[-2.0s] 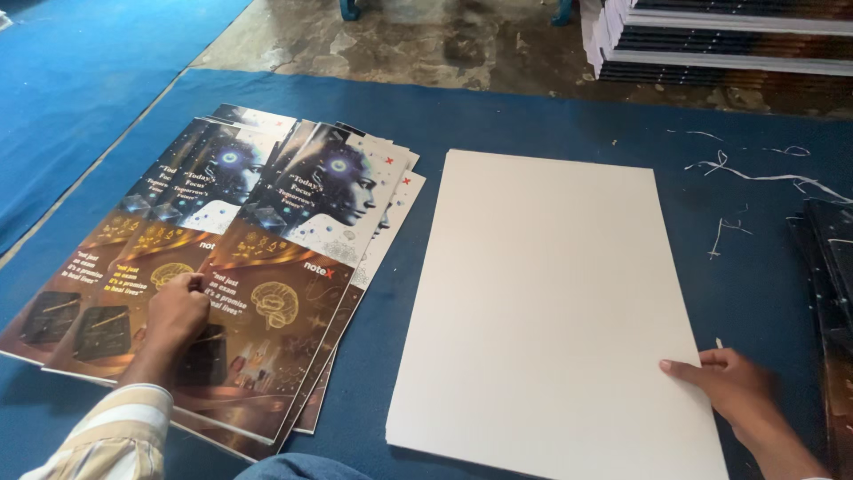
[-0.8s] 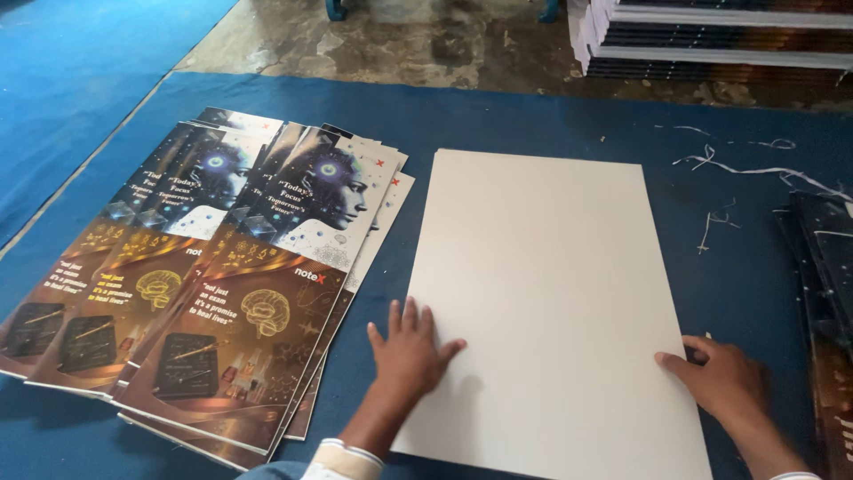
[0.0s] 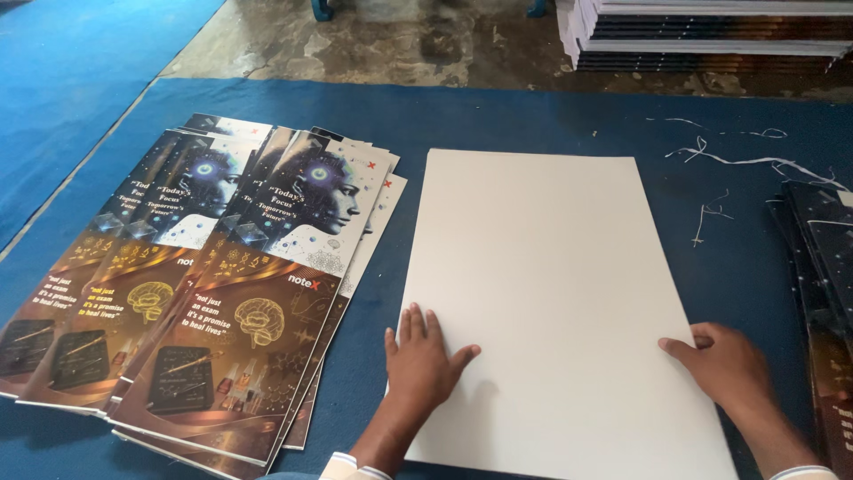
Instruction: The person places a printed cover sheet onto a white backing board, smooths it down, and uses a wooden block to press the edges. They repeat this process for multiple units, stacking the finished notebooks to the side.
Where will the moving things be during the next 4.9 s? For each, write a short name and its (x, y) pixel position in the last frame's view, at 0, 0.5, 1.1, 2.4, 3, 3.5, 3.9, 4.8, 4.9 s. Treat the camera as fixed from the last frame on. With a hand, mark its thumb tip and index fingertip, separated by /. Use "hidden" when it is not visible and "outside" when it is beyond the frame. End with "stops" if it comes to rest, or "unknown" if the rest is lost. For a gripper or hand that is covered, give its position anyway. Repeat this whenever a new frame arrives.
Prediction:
printed notebook cover sheet with white inside: (544, 304) (549, 302) (554, 307) (593, 303) (596, 297) (584, 298) (576, 288) (548, 276) (546, 277)
left hand: (476, 348)/(427, 313) (450, 323)/(415, 301) (420, 313)/(417, 320) (455, 312)/(445, 292) (461, 314)/(454, 295) (461, 312)/(455, 293) (460, 310)/(454, 311) (462, 305)/(458, 285) (460, 304)/(458, 284)
right hand: (663, 346)/(693, 345) (669, 332)/(679, 316) (675, 336)/(693, 342) (751, 332)/(766, 322) (709, 303)/(731, 287) (580, 289)/(614, 267) (555, 286)/(561, 261) (514, 303)/(548, 232) (515, 299)/(545, 233)

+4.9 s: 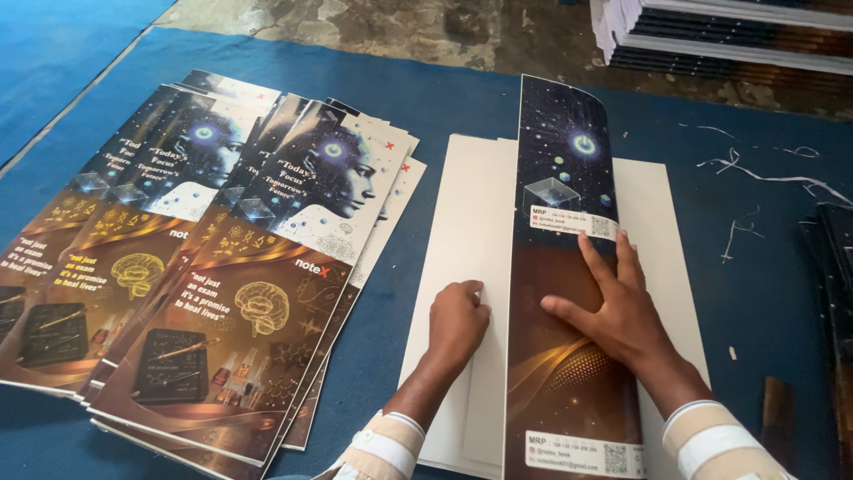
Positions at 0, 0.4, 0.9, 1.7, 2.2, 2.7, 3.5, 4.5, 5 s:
printed notebook cover sheet with white inside: (573, 283) (566, 281) (560, 285) (548, 288) stops
left hand: (483, 307)/(480, 284) (482, 307)/(480, 289) (485, 301)/(480, 295) (487, 308)/(476, 296) (487, 309)/(479, 297) (485, 306)/(478, 296) (485, 314)/(487, 304) (516, 337)/(524, 267) (516, 328)/(525, 267)
right hand: (548, 307)/(583, 238) (561, 292)/(592, 235) (547, 296)/(579, 240) (530, 303)/(560, 248) (524, 302)/(555, 250) (522, 303)/(553, 251) (523, 300)/(554, 255) (544, 304)/(558, 264) (719, 386)/(733, 379)

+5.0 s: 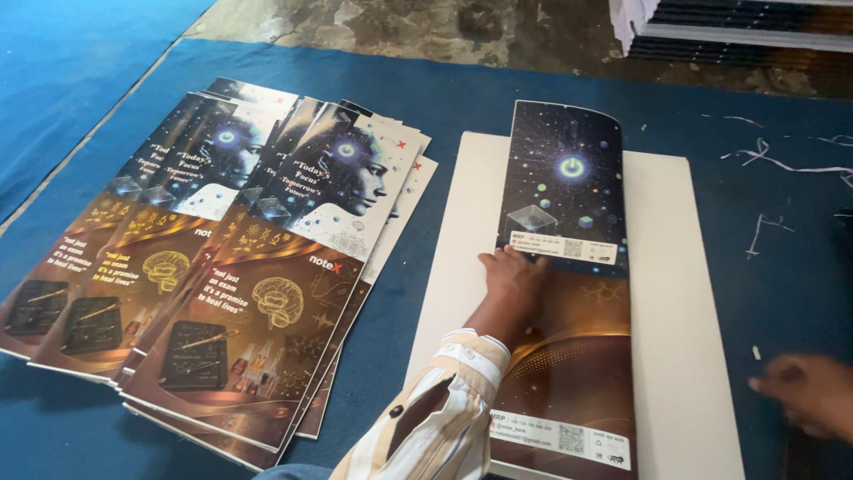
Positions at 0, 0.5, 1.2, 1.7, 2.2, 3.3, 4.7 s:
printed notebook cover sheet with white inside: (562, 280) (565, 280) (564, 275) (564, 272) (565, 268) (566, 261) (564, 253)
dark wooden block: (802, 414) (801, 417) (624, 301) (621, 276) (622, 229) (616, 157) (625, 145)
left hand: (529, 320)/(538, 259) (540, 295)/(547, 265) (546, 283)/(556, 253) (543, 299)/(565, 263) (538, 316)/(564, 262) (540, 330)/(567, 267) (531, 336)/(561, 270)
right hand: (747, 384)/(763, 377) (766, 412)/(812, 407) (624, 314)/(611, 281) (622, 295)/(613, 266) (621, 251)/(616, 225) (620, 180)/(623, 159) (623, 166)/(630, 149)

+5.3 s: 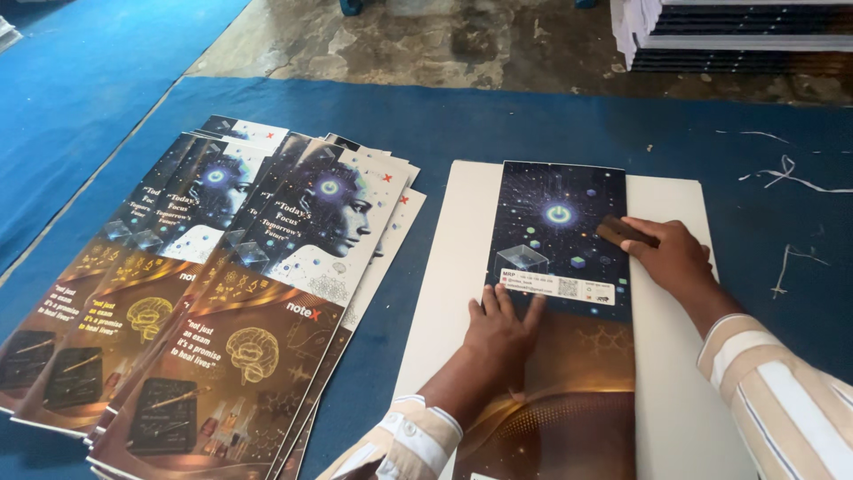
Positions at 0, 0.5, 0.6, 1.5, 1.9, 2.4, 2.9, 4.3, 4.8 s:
printed notebook cover sheet with white inside: (557, 313) (557, 326) (557, 328) (556, 340) stops
dark wooden block: (624, 235) (624, 268) (622, 276) (612, 358) (613, 387) (610, 450) outside outside outside
left hand: (521, 400)/(539, 292) (519, 400)/(534, 301) (518, 403)/(533, 303) (517, 409)/(533, 304) (519, 410)/(531, 307) (519, 410)/(533, 308) (518, 409)/(533, 309) (521, 416)/(537, 314) (528, 364)/(533, 324)
right hand: (623, 246)/(625, 221) (624, 281)/(624, 251) (622, 290)/(622, 261) (615, 369)/(607, 337) (619, 402)/(609, 366) (618, 467)/(605, 425) outside/(599, 464) outside outside

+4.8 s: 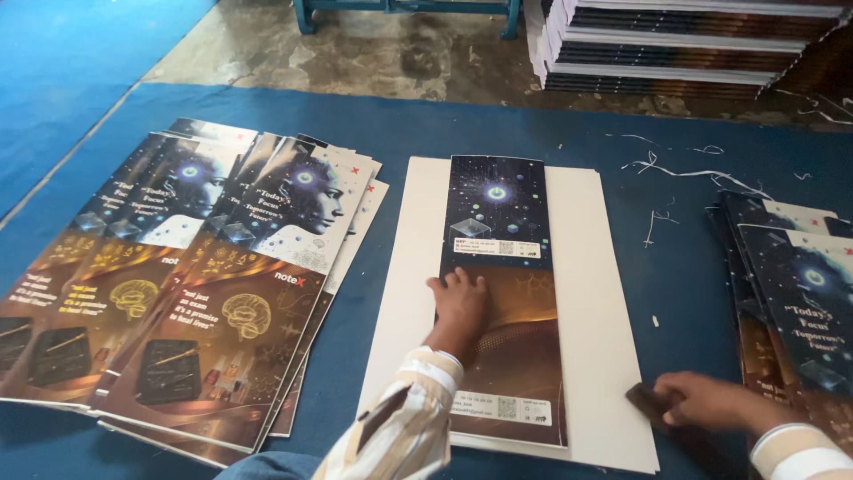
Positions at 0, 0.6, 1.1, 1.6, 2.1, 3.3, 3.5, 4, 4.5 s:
printed notebook cover sheet with white inside: (497, 283) (503, 284) (505, 287) (507, 285) (495, 249) (285, 272) (263, 268) (253, 266) (250, 274)
dark wooden block: (653, 407) (685, 386) hidden hidden hidden hidden hidden hidden hidden
left hand: (476, 302)/(479, 270) (497, 325)/(495, 310) (566, 373)/(535, 312) (568, 358)/(549, 336) (488, 310)/(485, 300) (208, 317)/(215, 304) (186, 320)/(190, 305) (153, 312)/(151, 301) (165, 326)/(140, 312)
right hand: (668, 418)/(658, 403) (688, 381)/(694, 365) (661, 359)/(669, 358) (636, 353)/(648, 351) (620, 359)/(643, 346) (609, 355)/(642, 353) (601, 360)/(647, 356) (602, 361)/(646, 360) (600, 361)/(642, 363)

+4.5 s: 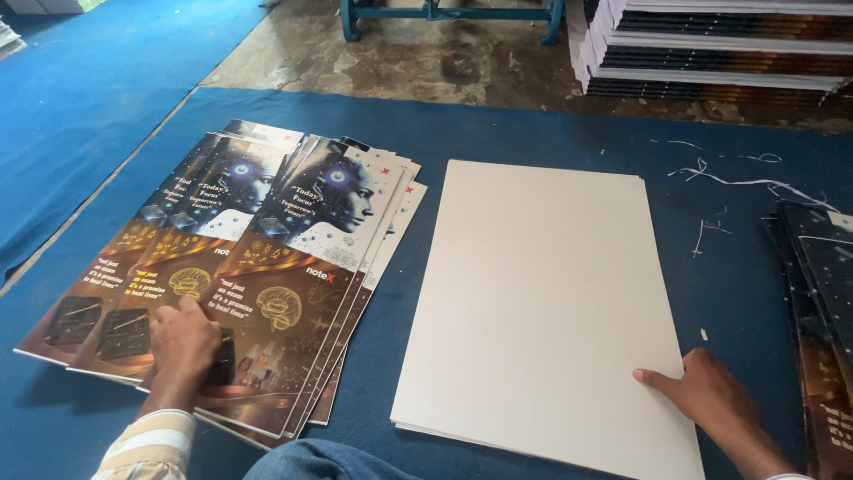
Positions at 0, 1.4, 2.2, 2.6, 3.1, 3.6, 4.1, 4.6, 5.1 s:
printed notebook cover sheet with white inside: (544, 304) (546, 302) (556, 293) (553, 301) (570, 304) (587, 304) (603, 302) (590, 302) (580, 301)
left hand: (212, 320)/(190, 306) (477, 363)/(434, 324) (434, 324)/(411, 320) (434, 333)/(431, 335) (448, 339)/(437, 306) (462, 332)/(455, 313) stops
right hand: (639, 376)/(684, 380) (640, 358)/(674, 365) (662, 337)/(687, 333) (676, 349)/(682, 344) (739, 341)/(724, 351) (724, 352)/(738, 353) (732, 337)/(751, 315) (684, 298)/(695, 284) (611, 292)/(604, 270)

